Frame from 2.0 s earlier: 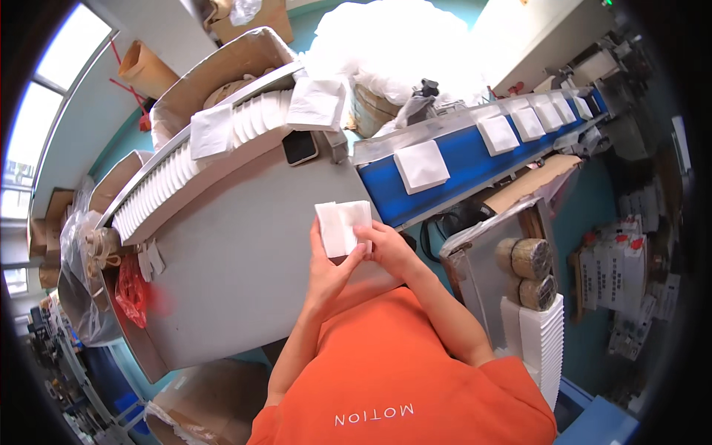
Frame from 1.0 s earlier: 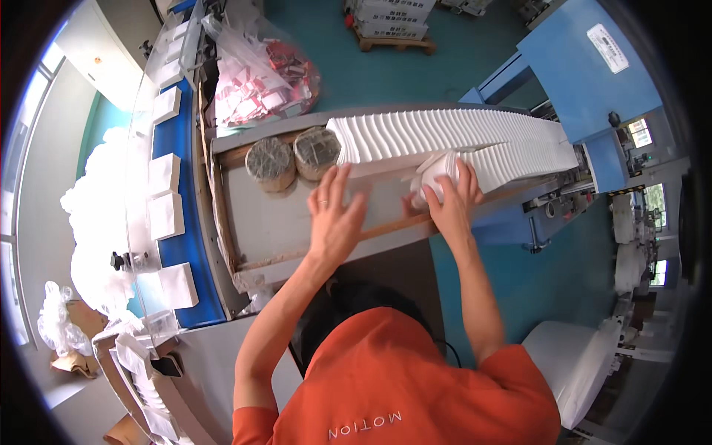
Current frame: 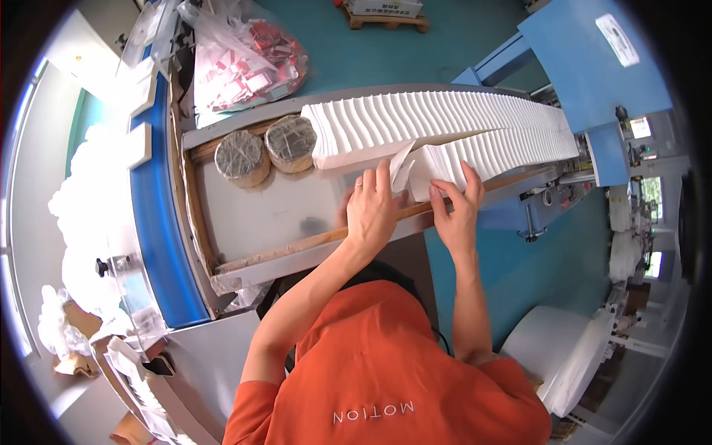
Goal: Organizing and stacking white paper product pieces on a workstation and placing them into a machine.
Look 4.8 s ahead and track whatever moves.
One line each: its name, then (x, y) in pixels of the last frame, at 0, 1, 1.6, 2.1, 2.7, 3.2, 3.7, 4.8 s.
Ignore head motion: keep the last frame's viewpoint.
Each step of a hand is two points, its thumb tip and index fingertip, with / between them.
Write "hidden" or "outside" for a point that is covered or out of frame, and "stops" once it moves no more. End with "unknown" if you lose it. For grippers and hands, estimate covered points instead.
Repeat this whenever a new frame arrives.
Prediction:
tape-wrapped cylindrical weight: (243, 158) (243, 158) (243, 158) (244, 158) (342, 201) (417, 177) stops
tape-wrapped cylindrical weight: (291, 144) (291, 144) (291, 144) (291, 144) (291, 144) (275, 146) (263, 224) (263, 224)
long row of folded white napkins: (400, 122) (400, 122) (400, 122) (400, 122) (400, 122) (400, 122) (392, 132) (235, 249)
left hand: (395, 195)/(387, 160) (406, 190)/(404, 151) (419, 205)/(417, 182) (258, 176)/(228, 142) (349, 225)/(336, 184) (273, 144)/(254, 130) (292, 200)/(288, 169) (177, 343)/(136, 327)
right hand: (435, 193)/(436, 185) (434, 189)/(438, 186) (425, 191)/(436, 185) (426, 190)/(436, 186) (439, 188)/(442, 187) (501, 139)/(507, 132) (500, 107)/(503, 109) (347, 182)/(350, 116)

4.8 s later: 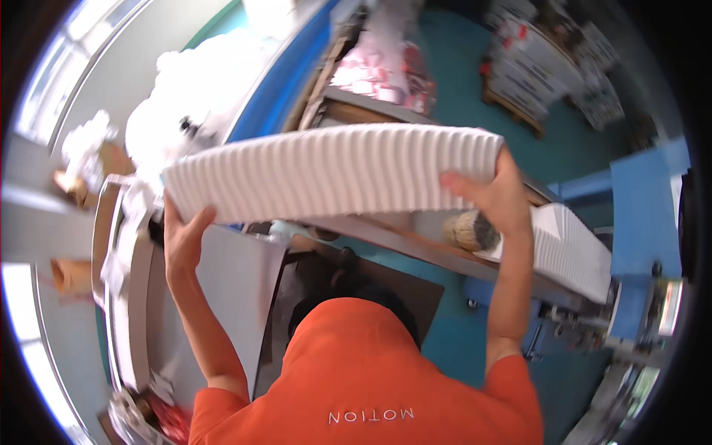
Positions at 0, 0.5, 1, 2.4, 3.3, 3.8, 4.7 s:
long row of folded white napkins: (334, 171) (208, 335) (208, 333) (209, 319) (201, 320) (201, 313) (208, 315)
left hand: (213, 209)/(186, 175) (198, 400)/(194, 399) (190, 403)/(184, 416) (191, 393)/(187, 407) (189, 389)/(185, 402) (189, 386)/(185, 400) unknown
right hand: (445, 178)/(466, 145) (209, 251)/(223, 239) (225, 234)/(232, 237) (226, 234)/(234, 235) (220, 239)/(231, 234) (206, 230)/(220, 228) (222, 240)/(228, 245)

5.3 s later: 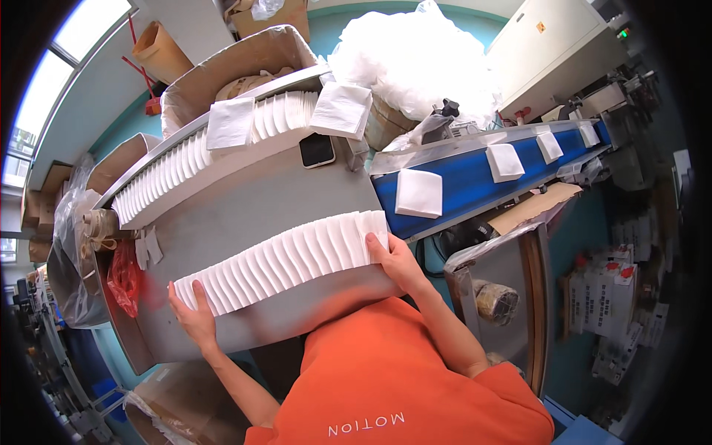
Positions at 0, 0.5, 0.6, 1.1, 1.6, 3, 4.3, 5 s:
long row of folded white napkins: (283, 259) (278, 262) (283, 259) (283, 261) (286, 261) (287, 259) (292, 260) (302, 257)
left hand: (192, 284)/(168, 283) (196, 284)/(170, 283) (199, 282)/(172, 281) (201, 280)/(176, 279) (206, 280)/(179, 277) (226, 276)/(193, 271) (247, 276)/(208, 266) (264, 274)/(225, 257)
right hand: (368, 230)/(361, 235) (387, 227)/(382, 224) (386, 216)/(383, 217) (388, 217)/(383, 216) (384, 225)/(380, 224) (349, 232)/(341, 235) (386, 227)/(380, 226) (352, 235)/(357, 228)

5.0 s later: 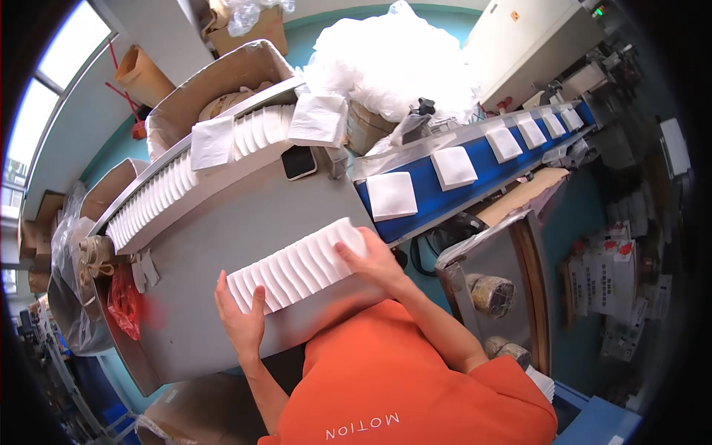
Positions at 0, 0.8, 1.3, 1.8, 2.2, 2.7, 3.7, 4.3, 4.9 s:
long row of folded white napkins: (296, 267) (293, 267) (293, 265) (297, 266) (297, 264) (313, 261) (307, 264) (325, 256) (324, 255)
left hand: (260, 287)/(221, 273) (249, 283)/(217, 269) (264, 283)/(225, 267) (286, 283)/(238, 265) (284, 280)/(236, 265) (303, 282)/(251, 257) (315, 276)/(263, 250) (332, 275)/(289, 243) (342, 278)/(304, 242)
right hand: (343, 241)/(348, 234) (341, 245)/(333, 249) (336, 241)/(328, 244) (335, 248)/(334, 243) (335, 250)/(339, 242) (347, 241)/(351, 237) (383, 224)/(375, 227) (367, 228)/(366, 228) (341, 251)/(346, 243)

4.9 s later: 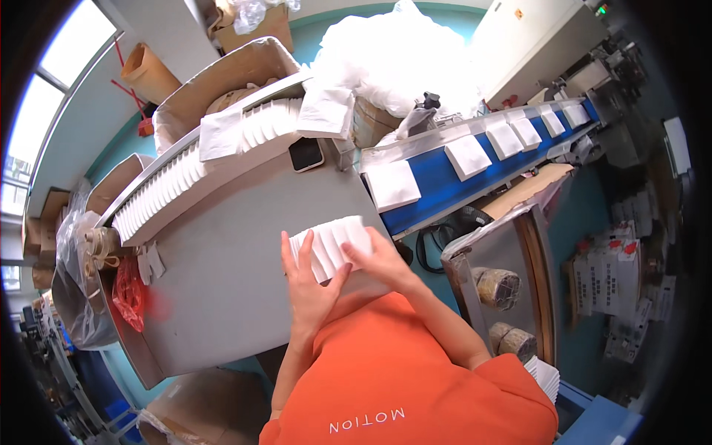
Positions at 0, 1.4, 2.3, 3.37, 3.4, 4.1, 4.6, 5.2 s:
tape-wrapped cylindrical weight: (497, 288) (497, 288) (497, 288) (512, 305) (517, 307) (517, 307) (476, 253) (549, 368)
long row of folded white napkins: (330, 246) (333, 252) (347, 248) hidden hidden hidden hidden hidden
left hand: (348, 269)/(310, 233) (341, 261)/(291, 231) (345, 261)/(328, 233) (493, 287)/(507, 272) (509, 309)/(521, 298) (553, 342)/(544, 340) (491, 235)/(477, 223) (538, 336)/(534, 329)
right hand: (347, 242)/(352, 236) (356, 255)/(346, 255) (344, 245)/(349, 240) (531, 361)/(531, 362) (540, 364)/(539, 366) (538, 357)/(541, 361) (532, 349)/(536, 347) (541, 357)/(542, 358)

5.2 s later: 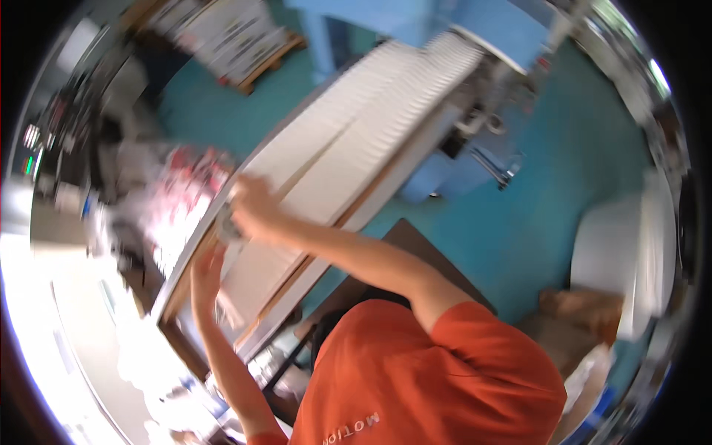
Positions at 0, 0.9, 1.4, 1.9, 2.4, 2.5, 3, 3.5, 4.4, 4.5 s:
tape-wrapped cylindrical weight: (223, 315) (226, 323) (218, 328) (221, 324) (231, 313) stops
small bundle of white napkins: (224, 311) (216, 317) (221, 319) (214, 323) (198, 358) (195, 348) (198, 359) (223, 423) (248, 434) (248, 433)
left hand: (220, 252)/(222, 251) (244, 337)/(216, 323) (230, 342)/(205, 330) (230, 342)/(201, 322) (209, 359)/(179, 342) (211, 355)/(195, 340) (192, 355)/(192, 343) (205, 412)/(207, 391) (252, 435)/(251, 428) (252, 436)/(251, 427)
right hand: (239, 218)/(241, 213) (243, 323)/(227, 308) (245, 317)/(237, 311) (240, 322)/(232, 324) (211, 343)/(200, 341) (213, 340)/(191, 329) (190, 351)/(185, 330) (232, 406)/(218, 416) (314, 423)/(312, 425) (300, 436)/(297, 441)

